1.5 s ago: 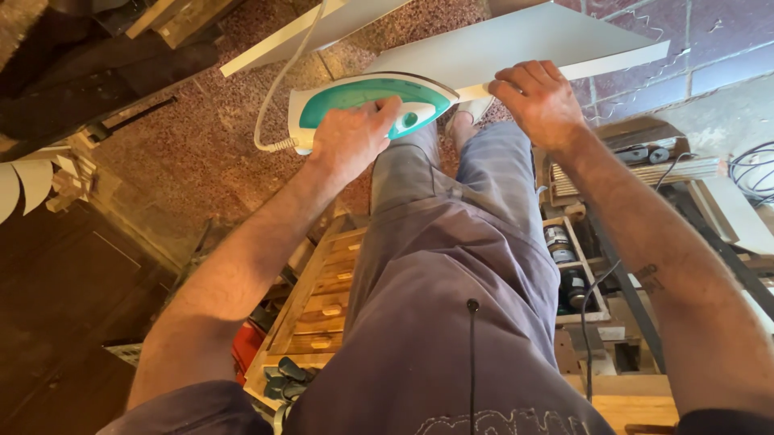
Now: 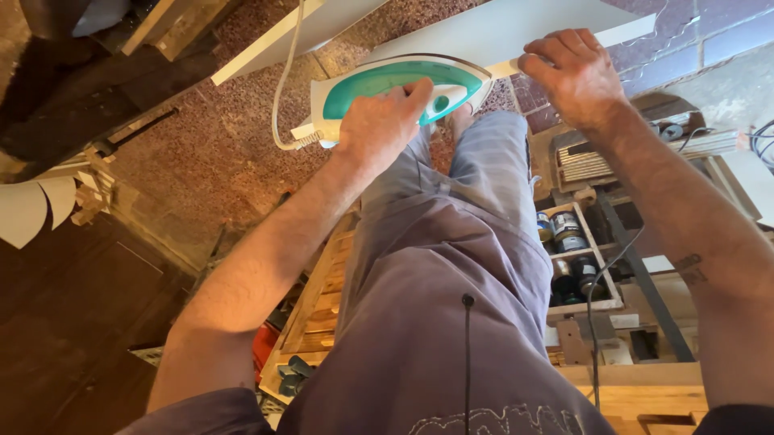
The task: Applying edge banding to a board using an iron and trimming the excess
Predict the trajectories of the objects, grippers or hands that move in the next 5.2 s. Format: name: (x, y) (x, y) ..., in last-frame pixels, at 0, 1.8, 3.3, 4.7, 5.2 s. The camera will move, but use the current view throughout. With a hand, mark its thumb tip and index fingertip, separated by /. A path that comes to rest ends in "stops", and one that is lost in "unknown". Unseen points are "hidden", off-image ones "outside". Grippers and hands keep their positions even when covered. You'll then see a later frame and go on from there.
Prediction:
teal and white clothes iron: (399, 97) (450, 83) (504, 78) (541, 69) (553, 63)
white laminated board: (508, 34) hidden (538, 28) (606, 8) (598, 2)
left hand: (412, 112)/(413, 97) (472, 120)/(471, 83) (518, 108)/(526, 74) (558, 99)/(565, 66) (562, 104)/(579, 58)

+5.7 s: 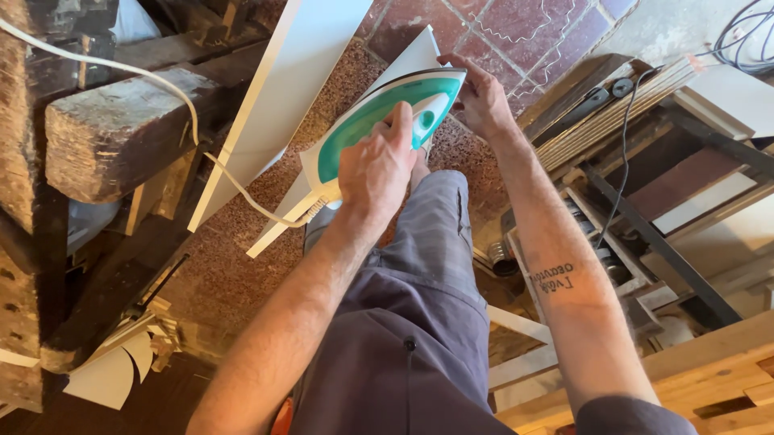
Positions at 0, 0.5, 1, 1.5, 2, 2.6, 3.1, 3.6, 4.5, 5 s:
teal and white clothes iron: (381, 130) (386, 125) (391, 124) (392, 125) (394, 123) (396, 121) (398, 120) (400, 122) (403, 124) (393, 133)
white laminated board: (405, 63) (409, 57) (416, 56) (420, 55) (425, 52) (430, 52) (430, 51) (431, 53) stops
left hand: (420, 145)/(399, 126) (424, 140)/(406, 121) (427, 145)/(411, 117) (424, 147)/(404, 99) (422, 148)/(408, 104) (425, 148)/(405, 99) (427, 146)/(409, 98) (429, 144)/(410, 98) (430, 144)/(412, 97) (420, 151)/(403, 104)
right hand: (459, 86)/(440, 61) (447, 92)/(437, 62) (449, 93)/(440, 63) (450, 93)/(439, 65) (451, 94)/(439, 66) (454, 93)/(440, 68) (452, 93)/(441, 87) (452, 94)/(442, 89) (454, 96)/(444, 92) (459, 104)/(442, 78)

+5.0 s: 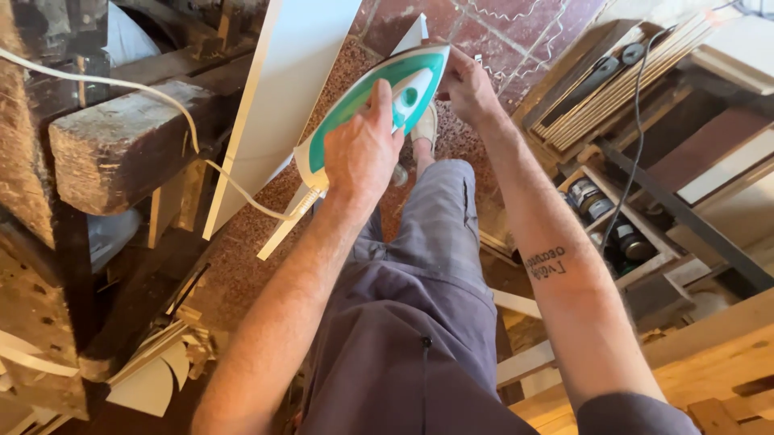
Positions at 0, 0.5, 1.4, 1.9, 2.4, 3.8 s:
teal and white clothes iron: (373, 114) (340, 139) (298, 191) (272, 224) (256, 254) (226, 297)
white laminated board: (411, 36) (386, 62) (342, 108) (341, 122) (336, 137) (290, 187)
left hand: (404, 131)/(380, 82) (375, 156)/(347, 113) (329, 202)/(307, 174) (307, 231)/(278, 220) (281, 259)/(260, 252) (248, 304)/(229, 292)
right hand: (444, 79)/(423, 54) (448, 79)/(440, 40) (409, 77)/(417, 52) (417, 74)/(422, 54) (422, 72)/(430, 50) (356, 174)/(316, 147)

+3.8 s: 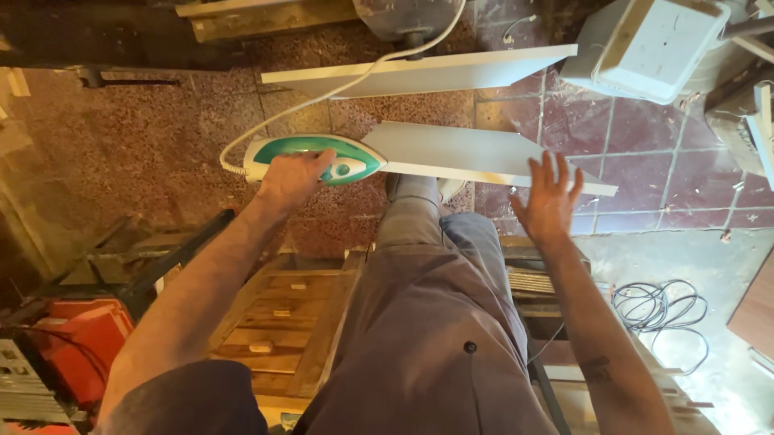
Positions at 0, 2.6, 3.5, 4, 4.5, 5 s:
white laminated board: (460, 152) (439, 149) (457, 154) (452, 147) (457, 147) (489, 142)
small wooden block: hidden outside hidden hidden (343, 174) (453, 182)
left hand: (321, 184)/(324, 161) outside (415, 175)/(420, 160) (355, 166)/(354, 149) (340, 192)/(346, 141) (449, 195)/(464, 150)
right hand: (515, 196)/(531, 159) (502, 195)/(502, 176) (505, 195)/(505, 178) (507, 188)/(507, 172) (504, 194)/(506, 179) (559, 192)/(562, 182)

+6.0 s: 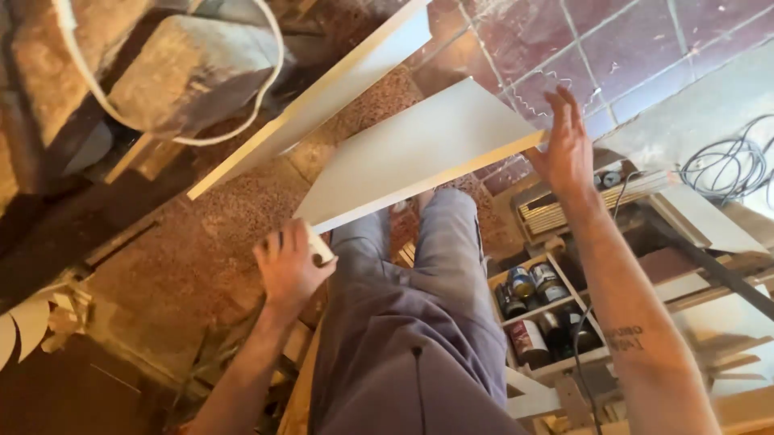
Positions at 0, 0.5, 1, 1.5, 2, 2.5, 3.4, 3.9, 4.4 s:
white laminated board: (417, 155) (443, 139) (456, 146) (438, 159) (423, 162) (426, 159) (437, 135) (400, 163) (383, 154)
small wooden block: (316, 245) (393, 208) (555, 149) (549, 139) (535, 152) (531, 158) (428, 186) (20, 210) hidden
left hand: (335, 258)/(298, 220) (409, 219)/(384, 173) (563, 164)/(566, 105) (553, 157)/(559, 91) (548, 171)/(541, 108) (542, 176)/(538, 115) (424, 204)/(408, 152) (58, 213)/outside (64, 214)/(1, 187)
right hand: (536, 145)/(552, 91) (535, 132)/(527, 115) (526, 131)/(527, 107) (518, 135)/(520, 115) (514, 134)/(515, 121) (514, 131)/(512, 119) (520, 127)/(512, 105) (509, 145)/(501, 129) (498, 143)/(500, 118)

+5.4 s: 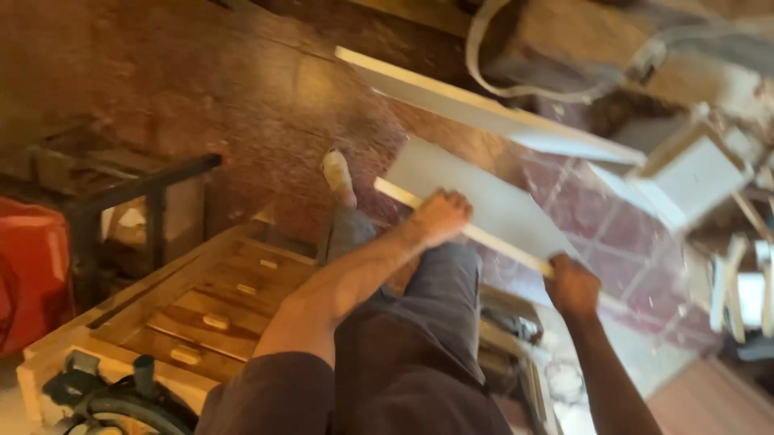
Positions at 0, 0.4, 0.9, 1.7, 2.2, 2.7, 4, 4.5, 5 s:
white laminated board: (484, 208) (318, 172) (82, 43) outside outside outside outside stops
white laminated board: (490, 115) (490, 115) (490, 115) (490, 115) (490, 115) (490, 115) (442, 119) (487, 154) (479, 201)
metal file with dark handle: outside outside outside hidden hidden hidden hidden outside (290, 175)
left hand: (460, 217)/(462, 213) (263, 170)/(273, 163) (57, 63)/(57, 57) outside outside outside unknown
right hand: (545, 275)/(553, 262) (410, 244)/(415, 221) (210, 124)/(204, 101) (205, 31)/(208, 12) (201, 13)/outside outside (454, 99)/(464, 92) (472, 151)/(472, 142) (491, 211)/(495, 199)

